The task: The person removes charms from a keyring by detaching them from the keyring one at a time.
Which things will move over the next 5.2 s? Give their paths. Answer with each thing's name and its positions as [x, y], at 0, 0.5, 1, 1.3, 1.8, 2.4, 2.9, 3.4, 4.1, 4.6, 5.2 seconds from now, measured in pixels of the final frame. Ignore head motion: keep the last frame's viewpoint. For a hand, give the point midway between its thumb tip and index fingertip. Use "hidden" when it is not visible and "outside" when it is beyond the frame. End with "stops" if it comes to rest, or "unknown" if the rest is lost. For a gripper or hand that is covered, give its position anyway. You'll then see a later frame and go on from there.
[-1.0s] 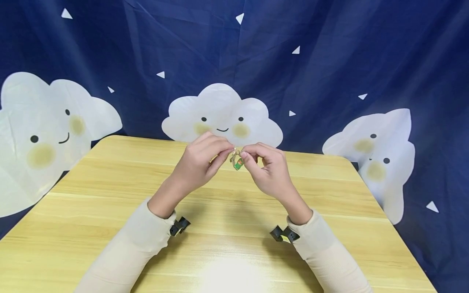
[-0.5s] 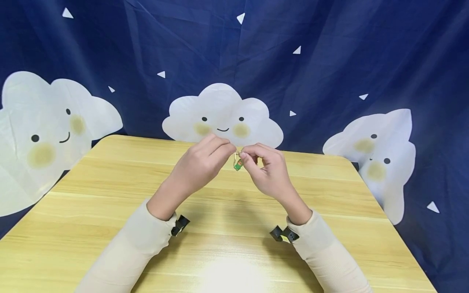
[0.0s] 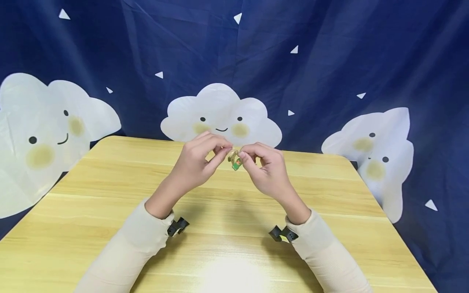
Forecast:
metal keyring with key: [232, 157] [233, 159] [231, 159] [232, 159] [233, 158] [229, 162] [229, 162] [225, 167] [231, 187] [230, 180] [229, 174]
green and orange charm: [237, 164] [236, 167] [236, 167] [237, 165] [237, 165] [237, 164] [238, 164] [242, 164] [246, 182] [244, 176] [244, 172]
left hand: [228, 150] [228, 152] [227, 153] [229, 152] [230, 152] [227, 156] [227, 156] [224, 162] [231, 182] [230, 176] [224, 170]
right hand: [238, 156] [237, 158] [236, 157] [238, 157] [238, 156] [237, 156] [237, 156] [239, 158] [243, 178] [242, 169] [245, 167]

